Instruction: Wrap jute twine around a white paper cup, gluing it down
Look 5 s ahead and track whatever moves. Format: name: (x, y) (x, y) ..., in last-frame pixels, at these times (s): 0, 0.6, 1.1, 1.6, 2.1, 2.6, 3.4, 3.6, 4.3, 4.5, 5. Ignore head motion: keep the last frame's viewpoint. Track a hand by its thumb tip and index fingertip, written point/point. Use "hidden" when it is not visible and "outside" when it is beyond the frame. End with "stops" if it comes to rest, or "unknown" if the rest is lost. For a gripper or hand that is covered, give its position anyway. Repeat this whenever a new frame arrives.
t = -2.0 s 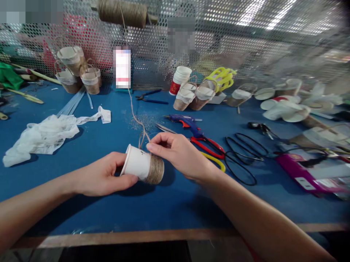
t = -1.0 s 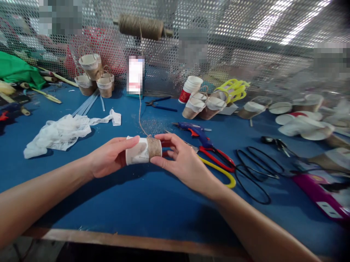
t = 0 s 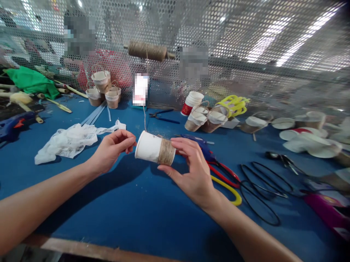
white paper cup partly wrapped in twine: (155, 149) (153, 150) (152, 151) (143, 160) (148, 172) (150, 175) (150, 180) stops
strand of jute twine: (145, 118) (144, 119) (144, 120) (145, 128) (149, 138) (157, 136) stops
left hand: (136, 138)/(135, 141) (138, 142)/(137, 142) (139, 143)/(133, 145) (141, 138)/(149, 152) (152, 186)/(146, 189) (151, 186)/(146, 186) (150, 194)/(147, 190) (149, 194)/(149, 187) (154, 188)/(145, 190) (152, 188)/(140, 191) (153, 188)/(145, 192)
right hand: (159, 166)/(170, 144) (159, 167)/(168, 145) (158, 167)/(167, 146) (155, 174)/(156, 160) (153, 166)/(147, 162) (160, 160)/(161, 163) (155, 163)/(155, 167) (154, 162)/(154, 165) (154, 163)/(155, 166) stops

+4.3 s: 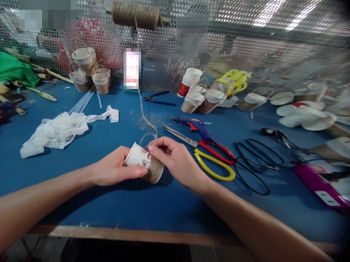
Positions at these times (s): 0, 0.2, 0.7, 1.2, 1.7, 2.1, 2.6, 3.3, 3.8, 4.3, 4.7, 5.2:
white paper cup partly wrapped in twine: (144, 164) (144, 164) (143, 163) (142, 163) (145, 170) (144, 168) (142, 160) (141, 159) (138, 153) stops
blue hot glue gun: (195, 125) (195, 125) (195, 125) (195, 125) (195, 125) (195, 125) (197, 126) (213, 119) (198, 157) (195, 159) (195, 160) (193, 166)
strand of jute twine: (147, 122) (150, 119) (148, 119) (147, 120) (149, 120) (113, 122) (125, 118) stops
left hand: (148, 171)/(140, 173) (147, 171)/(135, 175) (148, 171)/(140, 176) (148, 167)/(142, 170) (148, 179)/(146, 182) (149, 171)/(152, 170) (147, 163)/(147, 165) (146, 153)/(147, 160) (144, 144)/(146, 153) (143, 144)/(148, 154) (142, 143)/(148, 153) (142, 141)/(148, 153)
right hand: (149, 147)/(150, 150) (150, 146)/(152, 149) (151, 147)/(150, 149) (149, 150)/(152, 156) (162, 116)/(165, 121) (112, 108)/(113, 110) (199, 119)/(203, 125) (196, 131)/(198, 133) (189, 168)/(184, 170) (184, 168)/(179, 170) (182, 166)/(181, 172) unknown

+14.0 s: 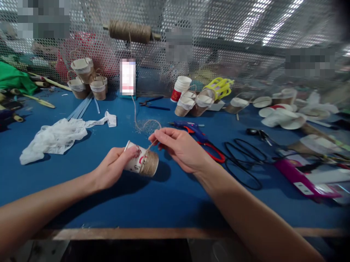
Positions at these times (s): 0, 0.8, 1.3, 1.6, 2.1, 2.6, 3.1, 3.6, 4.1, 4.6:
white paper cup partly wrapped in twine: (141, 160) (142, 163) (140, 162) (139, 162) (144, 167) (145, 169) (146, 169) (139, 156) (137, 151) (139, 152)
left hand: (136, 147)/(138, 166) (141, 150)/(143, 162) (141, 149)/(144, 161) (140, 150)/(141, 161) (144, 155)/(147, 169) (144, 159)/(147, 174) (143, 160)/(146, 177) (136, 143)/(143, 150) (130, 141)/(138, 140) (132, 141)/(140, 142)
right hand: (151, 134)/(151, 140) (149, 144)/(146, 144) (153, 141)/(156, 145) (152, 145)/(157, 150) (151, 143)/(155, 148) (149, 147)/(153, 153) (147, 153)/(151, 156) (151, 140)/(155, 144) (147, 154)/(147, 141) (149, 154)/(148, 144)

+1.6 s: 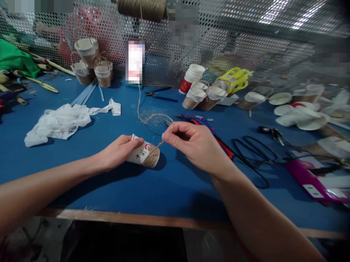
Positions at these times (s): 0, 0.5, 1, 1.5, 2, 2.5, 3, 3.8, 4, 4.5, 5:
white paper cup partly wrapped in twine: (143, 152) (148, 157) (150, 159) (150, 159) (144, 146) (142, 140) (144, 142) (142, 139) stops
strand of jute twine: (147, 119) (148, 118) (147, 120) (145, 122) (143, 121) (141, 116) (141, 116) (140, 109) (138, 106) (139, 104) (148, 100)
left hand: (145, 140)/(145, 151) (149, 145)/(151, 160) (149, 149)/(151, 165) (149, 150)/(150, 167) (142, 132)/(148, 140) (135, 130)/(144, 130) (137, 130)/(146, 132) (140, 130)/(150, 130) (142, 130)/(153, 130) (143, 132)/(153, 134) (147, 128)/(154, 131)
right hand: (159, 135)/(164, 140) (158, 133)/(161, 139) (156, 137)/(159, 144) (152, 143)/(156, 147) (158, 130)/(161, 135) (152, 144)/(154, 131) (154, 144)/(154, 135) (153, 145)/(155, 130) (153, 145)/(157, 124) (159, 136)/(162, 124) (162, 144)/(160, 128)

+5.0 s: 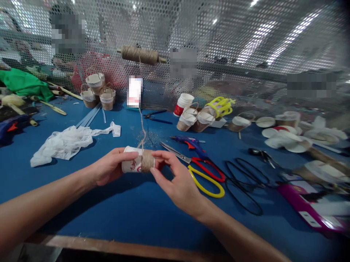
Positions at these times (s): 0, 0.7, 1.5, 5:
white paper cup partly wrapped in twine: (138, 161) (145, 178) (140, 175) hidden
blue hot glue gun: (191, 144) (191, 144) hidden (176, 169)
strand of jute twine: (143, 128) (149, 133) (134, 138) hidden
left hand: (142, 153)/(148, 154) (149, 183)/(149, 187) (146, 167)/(143, 176) unknown
right hand: (154, 167)/(153, 153) (144, 139)/(140, 149) (154, 136)/(152, 142) (178, 173)/(167, 181)

